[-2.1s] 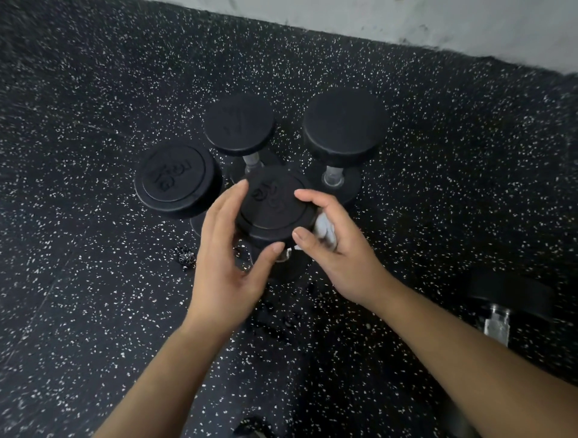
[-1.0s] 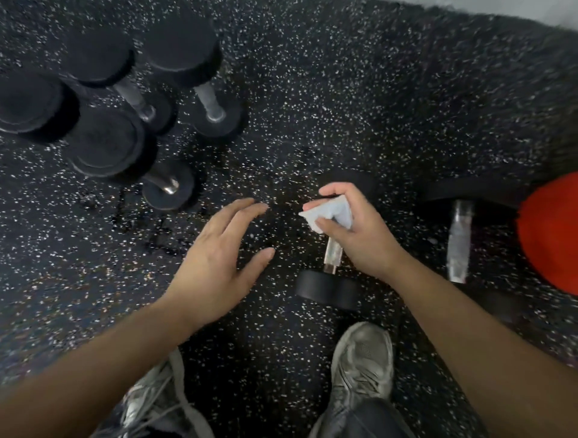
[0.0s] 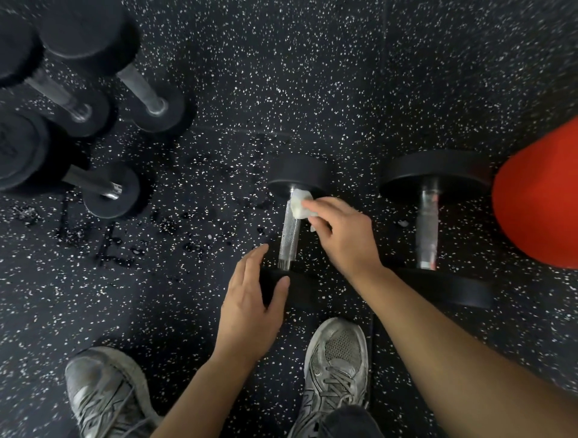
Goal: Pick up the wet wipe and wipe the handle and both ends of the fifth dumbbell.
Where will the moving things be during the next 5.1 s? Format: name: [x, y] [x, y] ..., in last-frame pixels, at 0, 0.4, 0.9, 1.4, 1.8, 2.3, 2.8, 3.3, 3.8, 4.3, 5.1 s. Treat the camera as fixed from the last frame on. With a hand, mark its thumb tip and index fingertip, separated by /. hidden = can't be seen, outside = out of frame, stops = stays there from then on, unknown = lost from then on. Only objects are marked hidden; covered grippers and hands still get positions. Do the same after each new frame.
white wet wipe: [301, 204] [285, 205] [286, 207] [284, 215] [275, 234] [269, 252] [258, 194] [244, 240] [244, 247] [246, 246] [249, 217]
black 7.5 kg dumbbell: [290, 230] [287, 232] [286, 232] [285, 232] [285, 229] [280, 227] [260, 225] [257, 223] [258, 222] [258, 222] [252, 223]
left hand: [288, 278]/[266, 243] [290, 284]/[257, 244] [288, 282]/[255, 243] [285, 282]/[254, 243] [281, 282]/[250, 244] [270, 281]/[243, 243] [251, 278]/[220, 238] [243, 278]/[212, 239] [245, 278]/[212, 239] [246, 278]/[214, 240] [231, 275]/[212, 240]
right hand: [313, 217]/[305, 202] [294, 211]/[283, 198] [298, 212]/[285, 198] [298, 217]/[283, 202] [293, 237]/[271, 224] [290, 257]/[261, 250] [271, 199]/[253, 185] [258, 242]/[238, 233] [265, 252]/[238, 247] [268, 255]/[240, 251] [270, 225]/[246, 208]

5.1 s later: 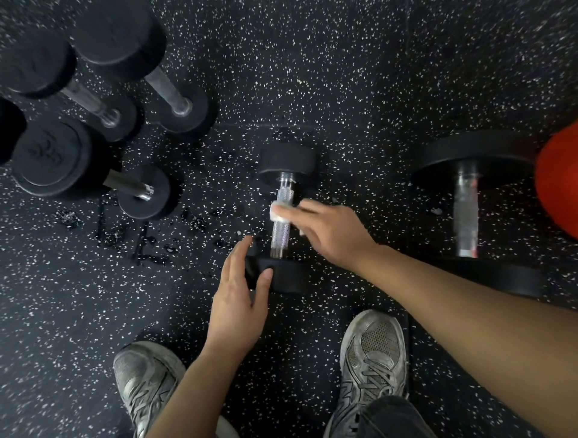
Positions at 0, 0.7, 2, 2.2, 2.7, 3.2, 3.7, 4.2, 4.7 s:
white wet wipe: [279, 211] [251, 235] [255, 205] [248, 230] [238, 183] [224, 195] [206, 207] [191, 223] [194, 230]
black 7.5 kg dumbbell: [282, 218] [261, 214] [261, 213] [260, 212] [242, 214] [230, 212] [219, 209] [211, 207] [220, 208]
left hand: [266, 269]/[245, 235] [249, 275]/[220, 246] [244, 274]/[216, 244] [236, 273]/[211, 246] [233, 272]/[198, 242] [205, 269]/[179, 246] [201, 270]/[165, 244] [173, 268]/[148, 247] [188, 269]/[151, 245]
right hand: [300, 219]/[276, 203] [277, 238]/[244, 232] [272, 231]/[243, 211] [272, 246]/[238, 237] [259, 189]/[228, 172] [250, 206]/[216, 189] [228, 221]/[198, 207] [216, 236]/[186, 228] [214, 237]/[190, 233]

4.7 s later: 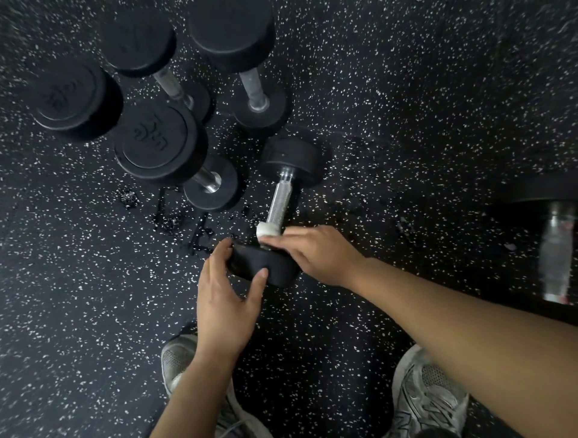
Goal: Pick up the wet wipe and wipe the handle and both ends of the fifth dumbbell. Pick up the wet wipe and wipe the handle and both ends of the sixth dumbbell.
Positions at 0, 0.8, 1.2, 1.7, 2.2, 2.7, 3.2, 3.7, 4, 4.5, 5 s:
white wet wipe: [267, 231] [340, 174] [338, 174] [341, 131] [332, 93] [353, 132] [517, 213] outside outside [546, 238] [441, 220]
black 7.5 kg dumbbell: [278, 209] [283, 223] [282, 228] [278, 208] [273, 154] [268, 158] [249, 161] stops
large black dumbbell: [556, 254] [556, 254] [556, 254] [556, 254] [556, 254] [556, 254] [556, 254] [567, 256] [558, 255] [513, 243] [459, 231]
left hand: [263, 271]/[227, 240] [304, 151]/[283, 130] [313, 150]/[294, 137] [292, 144]/[264, 106] [267, 148]/[238, 106] [271, 181]/[234, 132] [470, 272]/[442, 225] outside/[561, 287] [556, 315]/[537, 290] [526, 287]/[500, 255] [470, 272]/[457, 239]
right hand: [287, 241]/[262, 233] [322, 160]/[327, 142] [312, 165]/[323, 150] [296, 156]/[312, 113] [288, 150]/[296, 97] [334, 174]/[331, 126] [503, 243]/[483, 221] outside outside [552, 248]/[545, 232] [468, 233]/[452, 209]

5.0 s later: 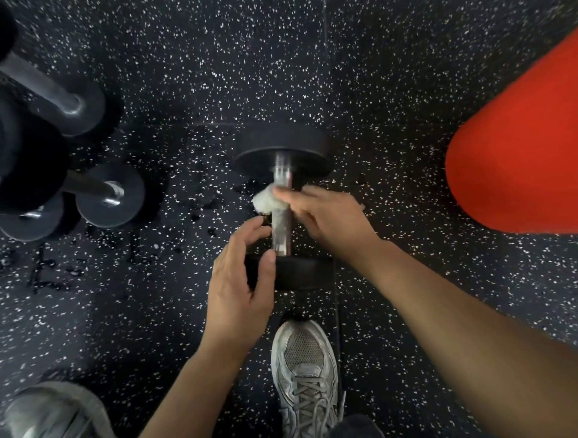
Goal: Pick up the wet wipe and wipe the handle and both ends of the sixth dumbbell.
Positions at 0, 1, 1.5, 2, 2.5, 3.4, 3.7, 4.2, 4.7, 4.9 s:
white wet wipe: [268, 200] [237, 215] [222, 189] [192, 218] [165, 235] [198, 237] [210, 234] [230, 241] [249, 228] [251, 210]
large black dumbbell: [282, 208] [252, 206] [227, 207] [199, 204] [176, 204] [206, 206] [218, 207] [232, 207] [258, 207] [263, 208]
left hand: [268, 251]/[260, 219] [216, 248]/[206, 216] [221, 249]/[199, 214] [194, 247]/[170, 214] [135, 245]/[125, 216] [174, 260]/[156, 223] [184, 265]/[164, 231] [207, 266]/[186, 228] [227, 272]/[208, 234] [238, 270]/[220, 233]
right hand: [295, 206]/[276, 186] [266, 214]/[236, 200] [249, 206]/[226, 181] [220, 224]/[190, 209] [219, 235]/[166, 227] [240, 229]/[195, 224] [254, 230]/[209, 223] [270, 236]/[226, 234] [289, 228]/[248, 219] [292, 209]/[253, 196]

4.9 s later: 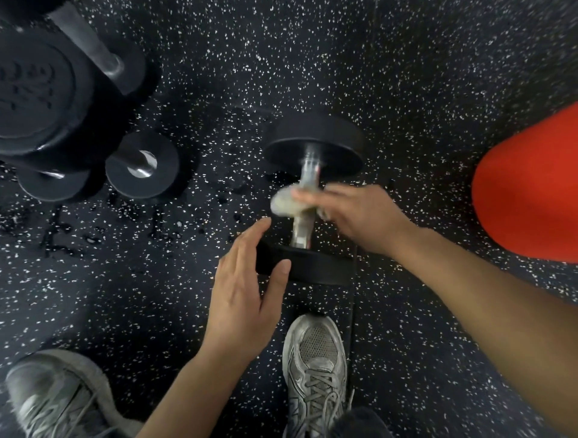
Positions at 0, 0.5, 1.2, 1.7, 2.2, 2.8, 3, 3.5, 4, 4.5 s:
white wet wipe: [290, 200] [310, 236] [334, 210] [336, 234] [390, 126] [376, 123] [367, 121] [359, 78] [376, 54] hidden
large black dumbbell: [306, 200] [322, 204] [353, 208] [356, 205] [347, 203] [340, 201] [333, 207] [310, 46] [315, 43] hidden
left hand: [283, 260]/[265, 220] [294, 258]/[263, 210] [343, 272]/[306, 215] [343, 271]/[303, 211] [330, 135]/[309, 102] [328, 125]/[317, 128] [315, 142]/[303, 136] [283, 78]/[270, 40] [295, 84]/[277, 0] unknown
right hand: [330, 206]/[295, 188] [341, 232]/[304, 227] [365, 224]/[335, 201] [360, 233]/[332, 222] [404, 133]/[394, 130] [388, 113]/[361, 135] [365, 119]/[356, 129] [335, 99]/[356, 67] [351, 74]/[370, 49] unknown

